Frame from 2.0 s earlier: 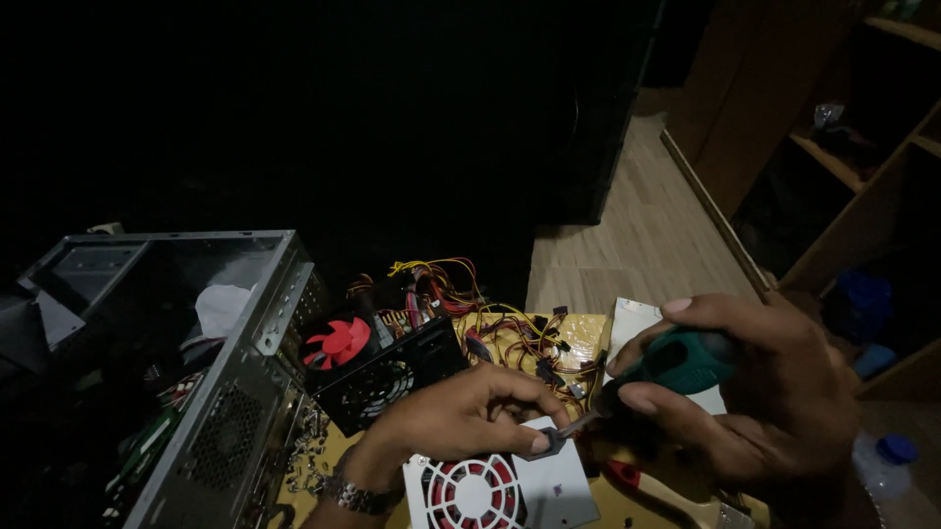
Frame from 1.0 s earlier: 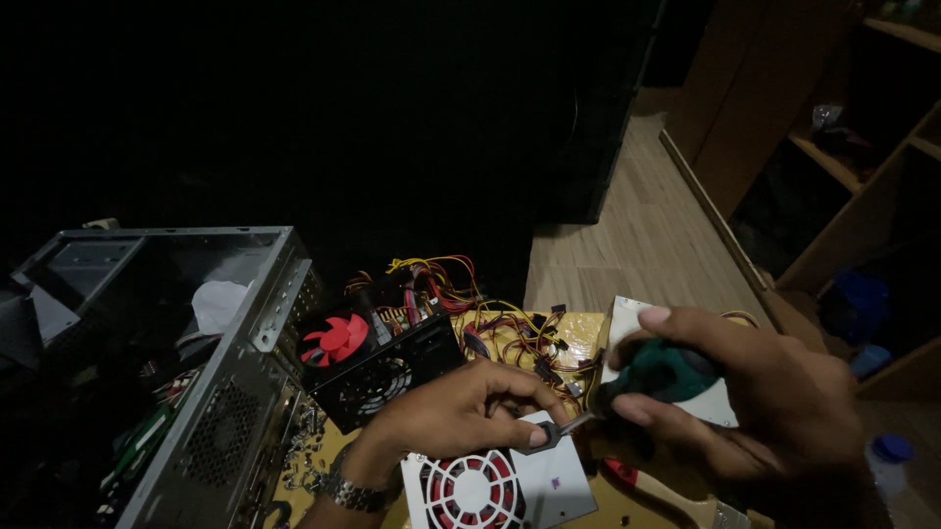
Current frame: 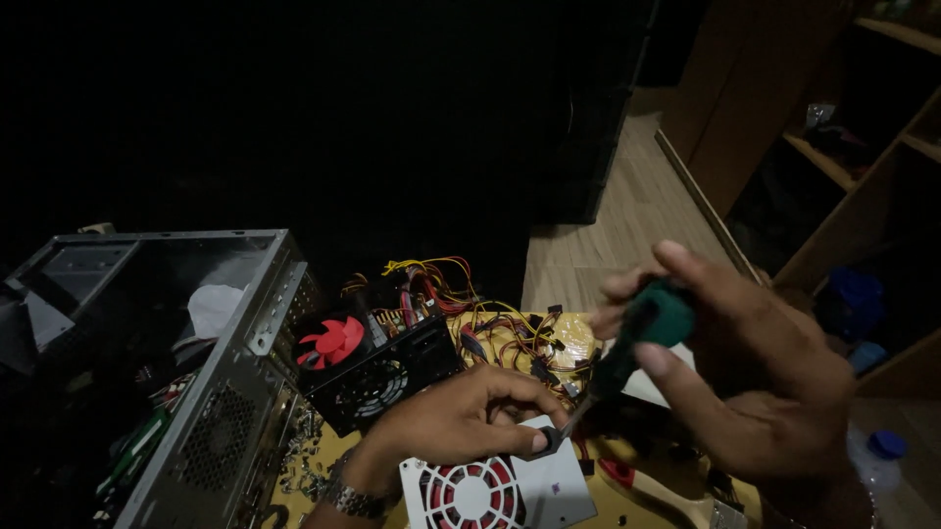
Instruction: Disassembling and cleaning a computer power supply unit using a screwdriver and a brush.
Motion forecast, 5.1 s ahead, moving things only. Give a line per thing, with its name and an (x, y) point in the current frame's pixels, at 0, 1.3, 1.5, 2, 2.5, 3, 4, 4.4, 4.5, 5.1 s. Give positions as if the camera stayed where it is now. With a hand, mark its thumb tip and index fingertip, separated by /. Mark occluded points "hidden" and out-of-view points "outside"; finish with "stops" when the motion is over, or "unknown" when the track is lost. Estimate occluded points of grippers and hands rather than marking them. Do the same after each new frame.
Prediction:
green-handled screwdriver: (623, 357) (786, 423) (788, 429) (803, 474) (780, 441) (776, 433) (800, 466) (774, 433) (784, 440) (802, 454)
left hand: (544, 443)/(565, 435) (537, 438)/(564, 384) (539, 436)/(567, 385) (520, 462)/(566, 397) (513, 465)/(560, 395) (514, 468)/(566, 408) (520, 450)/(560, 406) stops
right hand: (637, 359)/(658, 255) (547, 444)/(567, 444) (555, 440)/(580, 445) (575, 445)/(577, 437) (572, 464)/(577, 445) (579, 463)/(571, 447) (567, 465)/(583, 455) (574, 463)/(576, 453) (577, 455)/(574, 452) (556, 451)/(584, 458)

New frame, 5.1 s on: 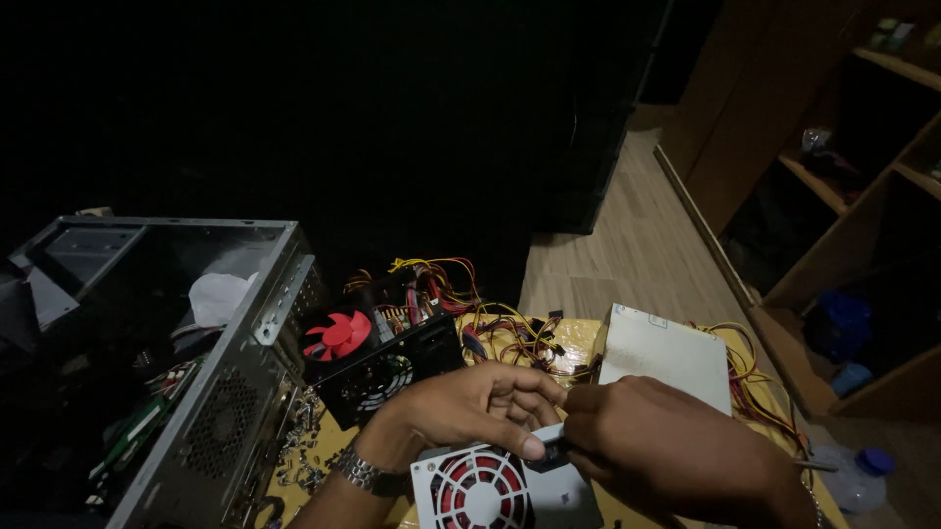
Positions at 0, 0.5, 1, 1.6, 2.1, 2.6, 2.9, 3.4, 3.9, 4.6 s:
green-handled screwdriver: (809, 464) (812, 477) (807, 475) outside outside outside outside (697, 502) outside outside
power supply with white grille and red fan: (504, 486) (504, 488) (506, 490) (504, 493) (494, 508) (488, 509) (489, 521) (484, 521) (490, 522) (495, 513)
black power socket: (551, 454) (553, 455) (554, 459) (554, 462) (551, 460) (546, 461) (547, 475) (631, 468) (661, 464) (659, 483)
left hand: (536, 453)/(573, 411) (537, 456)/(572, 411) (537, 461)/(571, 410) (544, 462)/(583, 417) (544, 462)/(574, 428) (540, 464)/(567, 428) (539, 479)/(567, 433) (515, 497)/(562, 438) (525, 494)/(568, 438) (528, 479)/(564, 441)
right hand: (566, 453)/(592, 461) (567, 458)/(584, 456) (579, 471)/(577, 455) (598, 463)/(607, 469) (626, 518)/outside (641, 523)/outside (560, 509)/(563, 430) (630, 494)/(639, 451) (655, 481)/(664, 476) outside

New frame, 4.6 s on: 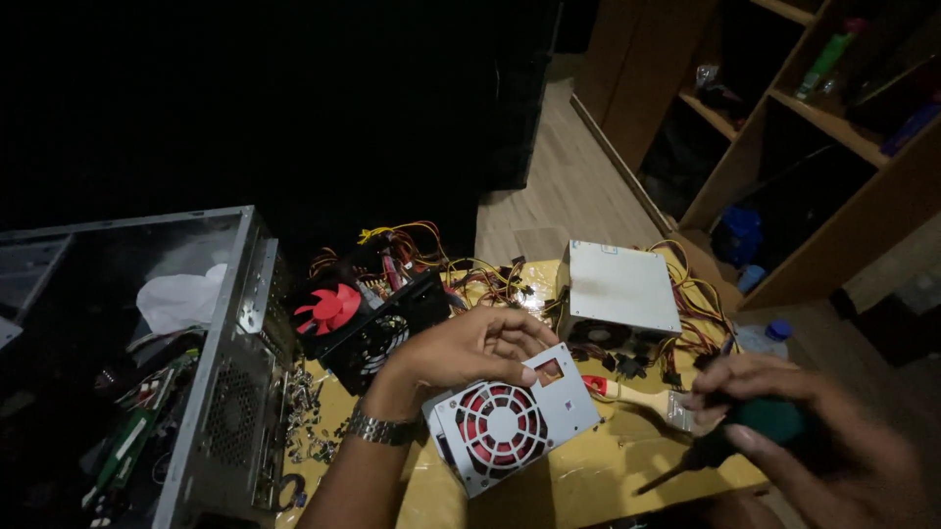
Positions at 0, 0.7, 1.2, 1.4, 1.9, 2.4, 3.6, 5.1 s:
green-handled screwdriver: (723, 442) (778, 451) (696, 425) (680, 416) (660, 431) (630, 455) (648, 345) (721, 385)
power supply with white grille and red fan: (510, 417) (525, 421) (523, 414) (523, 414) (521, 419) (517, 417) (520, 413) (562, 397)
left hand: (534, 383)/(556, 348) (548, 369)/(538, 387) (543, 366)/(571, 374) (543, 368)/(572, 375) (546, 371)/(573, 378) (544, 403)/(568, 377) (549, 398)/(556, 379) (583, 423)/(578, 412)
right hand: (737, 433)/(724, 392) (817, 450)/(884, 403) (710, 437)/(755, 371) (687, 424)/(718, 363) (645, 443)/(696, 369) (623, 455)/(641, 433) (647, 369)/(615, 323) (724, 402)/(692, 357)

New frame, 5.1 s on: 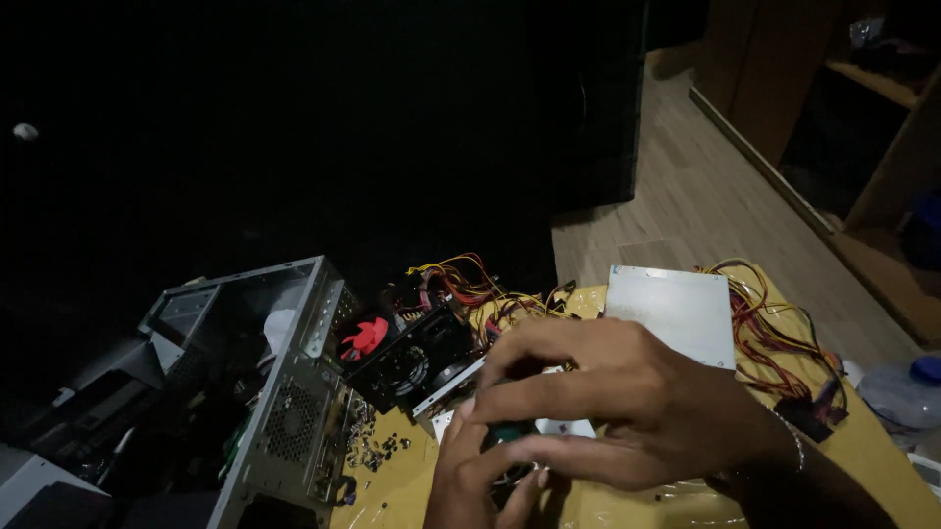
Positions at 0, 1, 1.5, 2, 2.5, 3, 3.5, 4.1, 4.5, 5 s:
green-handled screwdriver: (507, 438) (519, 364) (622, 440) (528, 360) (543, 374) (523, 473) (481, 471) (441, 491) (433, 474) (425, 484)
left hand: (534, 462)/(528, 450) (537, 471)/(527, 464) (520, 463)/(511, 448) (432, 505)/(432, 503) (496, 502)/(458, 491) (521, 505)/(481, 492) (507, 503)/(497, 484) (499, 505)/(482, 501) (514, 504)/(495, 490) (511, 505)/(498, 489)
right hand: (518, 455)/(472, 410) (548, 399)/(530, 408) (561, 416)/(527, 396) (549, 432)/(509, 395) (538, 429)/(509, 397) (555, 487)/(570, 399) (482, 473)/(498, 421) outside/(415, 472) (454, 483)/(425, 434) (451, 496)/(425, 436)

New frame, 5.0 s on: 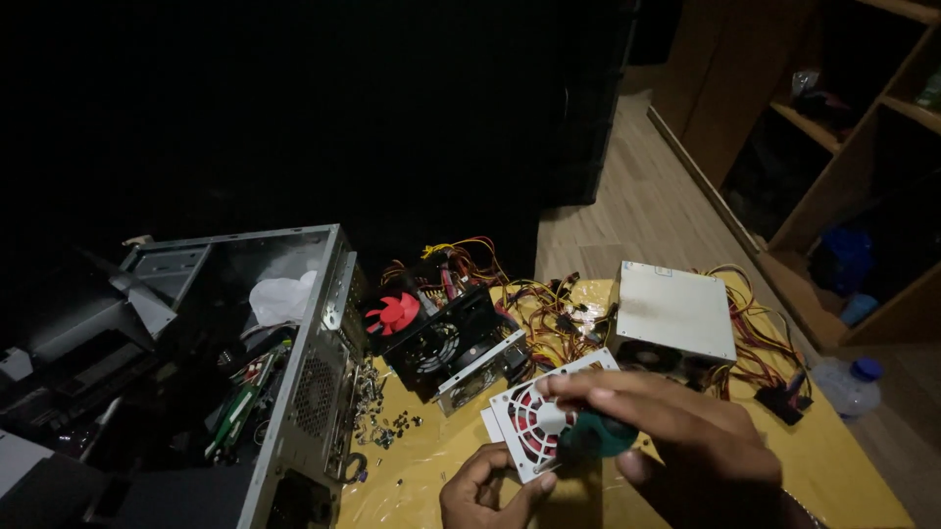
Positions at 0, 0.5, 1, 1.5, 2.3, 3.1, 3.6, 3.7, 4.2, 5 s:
green-handled screwdriver: (591, 438) (591, 433) (593, 425) (681, 445) (617, 440) (727, 492) (647, 438) (644, 438) (642, 445) (618, 459)
power supply with white grille and red fan: (557, 413) (556, 414) (555, 419) (564, 420) (563, 415) (576, 430) (574, 442) stops
left hand: (553, 474)/(536, 460) (554, 474)/(525, 466) (549, 467)/(542, 466) (542, 469)/(541, 468) (440, 473)/(443, 452) (533, 431)/(525, 401) (548, 443)/(542, 420) stops
right hand: (610, 450)/(598, 392) (601, 457)/(592, 382) (627, 438)/(605, 379) (649, 453)/(641, 393) (586, 484)/(574, 423) (814, 472)/(736, 431) (708, 464)/(679, 400) (693, 481)/(695, 412) (730, 441)/(655, 401) (657, 479)/(651, 429)

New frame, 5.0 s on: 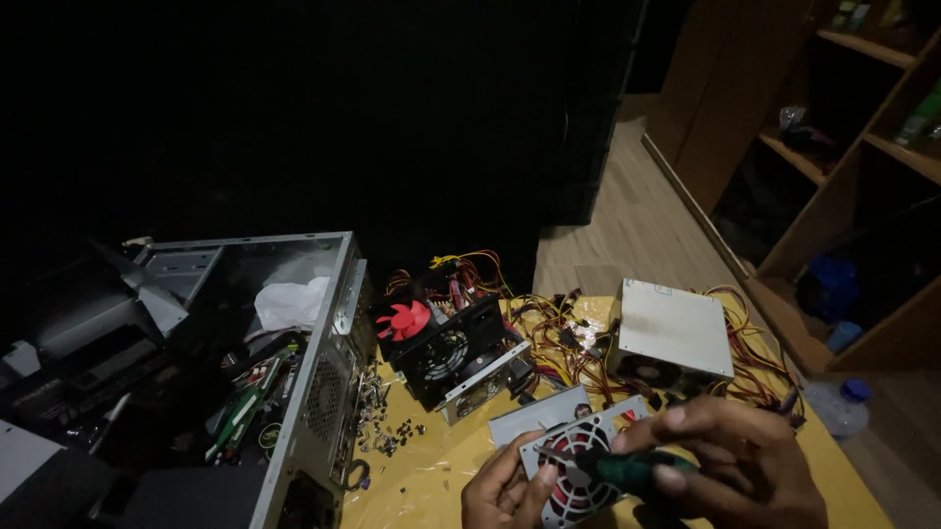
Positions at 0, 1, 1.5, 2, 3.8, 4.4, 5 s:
green-handled screwdriver: (620, 469) (623, 460) (617, 468) (632, 452) (705, 429) stops
power supply with white grille and red fan: (575, 456) (576, 452) (574, 452) (579, 453) (562, 502) (577, 477) (561, 476)
left hand: (550, 458)/(541, 431) (550, 462)/(506, 425) (548, 450)/(538, 429) (542, 447)/(541, 430) outside (463, 488)/(464, 473) outside/(530, 515)
right hand: (661, 486)/(655, 438) (665, 509)/(659, 434) (660, 511)/(662, 436) (665, 498)/(688, 413) outside (596, 522)/outside (599, 514)/(590, 516)

